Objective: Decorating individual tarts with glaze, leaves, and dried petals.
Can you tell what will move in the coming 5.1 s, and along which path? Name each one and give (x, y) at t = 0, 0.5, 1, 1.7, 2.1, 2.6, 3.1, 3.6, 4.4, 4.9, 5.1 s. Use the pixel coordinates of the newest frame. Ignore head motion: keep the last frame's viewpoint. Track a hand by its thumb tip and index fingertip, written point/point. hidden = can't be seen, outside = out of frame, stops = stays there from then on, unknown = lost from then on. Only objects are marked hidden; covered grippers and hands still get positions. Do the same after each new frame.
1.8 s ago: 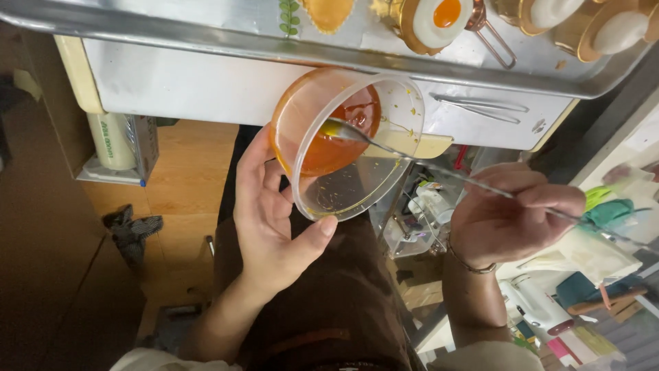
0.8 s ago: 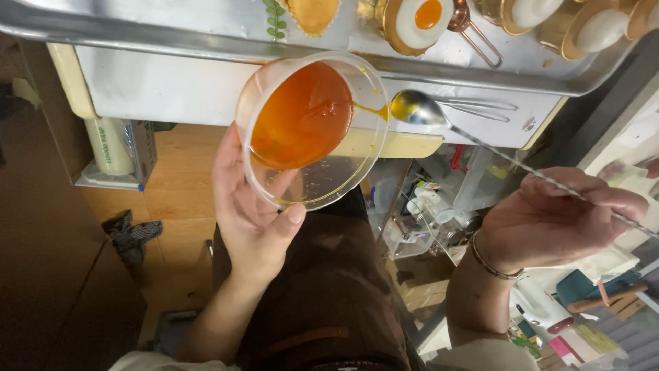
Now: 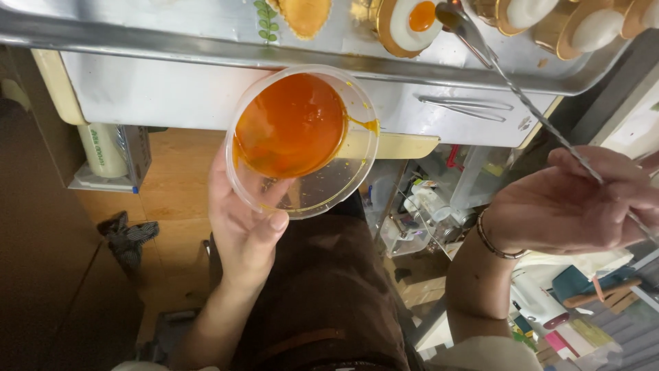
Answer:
clear plastic tub of orange glaze: (301, 141) (301, 142) (303, 141) (301, 141) (405, 190) (519, 204) (554, 231) (549, 235) (554, 230) stops
long twisted metal bar spoon: (556, 134) (545, 143) (552, 144) (572, 132) (561, 252) (628, 314) (598, 314) (552, 277) (563, 271) stops
left hand: (284, 216)/(235, 130) (284, 216)/(234, 129) (286, 217)/(234, 131) (293, 217)/(233, 134) (387, 246)/(345, 156) (488, 241)/(485, 175) (540, 241)/(547, 205) (546, 231)/(550, 215) (597, 187)/(583, 186) (648, 112)/(646, 111) (652, 129)/outside
right hand: (632, 199)/(604, 186) (614, 202)/(609, 189) (624, 219)/(613, 197) (631, 168)/(611, 161) (560, 244)/(552, 243) (620, 313)/(614, 302) (579, 311)/(581, 305) (541, 277)/(541, 273) (528, 277)/(516, 273) outside unknown

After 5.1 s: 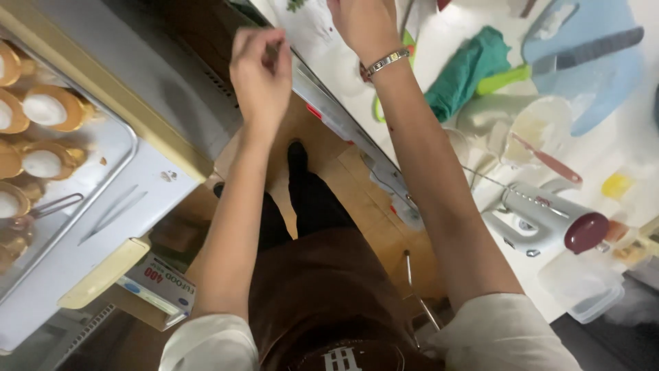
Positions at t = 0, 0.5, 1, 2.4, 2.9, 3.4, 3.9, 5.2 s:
dark green leafy sprig: (295, 4) (252, 86) (197, 189) hidden (5, 327) (9, 323) (3, 326) (5, 327)
left hand: (283, 43)/(279, 33) (264, 87)/(263, 78) (200, 200)/(200, 192) (5, 318)/outside outside (6, 316)/(5, 312) (18, 311)/(14, 309) (23, 314)/(17, 308)

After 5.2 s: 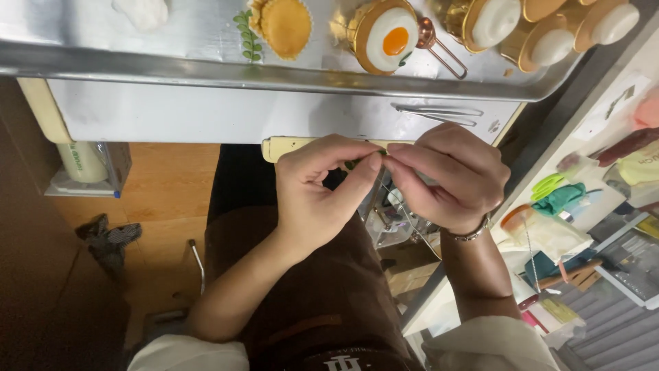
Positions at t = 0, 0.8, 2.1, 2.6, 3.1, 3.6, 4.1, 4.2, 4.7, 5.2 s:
dark green leafy sprig: (353, 163) (325, 160) hidden hidden hidden hidden (209, 38) stops
small clear cup of dried rose petals: (573, 164) (573, 164) (573, 164) (573, 164) (573, 164) (451, 160) (351, 130) (355, 128) (351, 125) (359, 134)
left hand: (375, 162)/(375, 149) (346, 153)/(347, 138) (208, 51)/(202, 37) unknown
right hand: (391, 157)/(399, 144) (439, 47)/(438, 36) outside (615, 138)/(617, 141) (575, 171)/(580, 169) (487, 161)/(495, 146) (390, 135)/(393, 129) (373, 136)/(374, 130) (349, 128)/(353, 123) (379, 161)/(389, 158)

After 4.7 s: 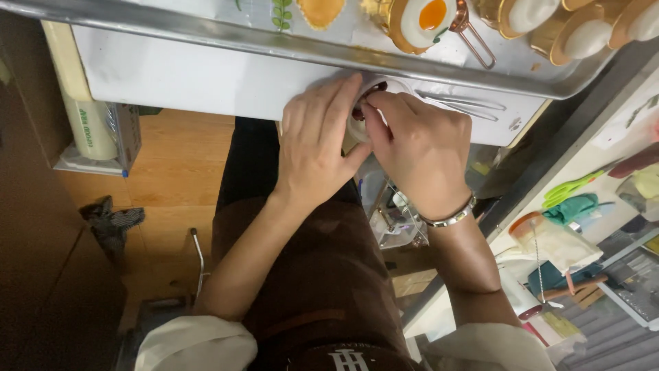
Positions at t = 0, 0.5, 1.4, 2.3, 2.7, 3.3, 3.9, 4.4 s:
small clear cup of dried rose petals: (373, 103) (388, 102) stops
dried red rose petal: hidden (395, 144) (398, 155) (407, 129) (403, 127) (426, 119) (455, 3) outside
dried red rose petal: hidden hidden hidden hidden hidden (404, 117) (416, 25) hidden
left hand: (372, 138)/(353, 79) (388, 149)/(384, 136) (384, 156)/(390, 152) (380, 144)/(378, 127) (394, 141)/(395, 116) (395, 130)/(391, 118) (398, 46)/(397, 37) (408, 20)/(411, 2)
right hand: (369, 109)/(374, 103) (398, 143)/(409, 139) (403, 153)/(408, 150) (415, 132)/(420, 127) (413, 124)/(417, 123) (432, 112)/(436, 112) (465, 6)/outside outside

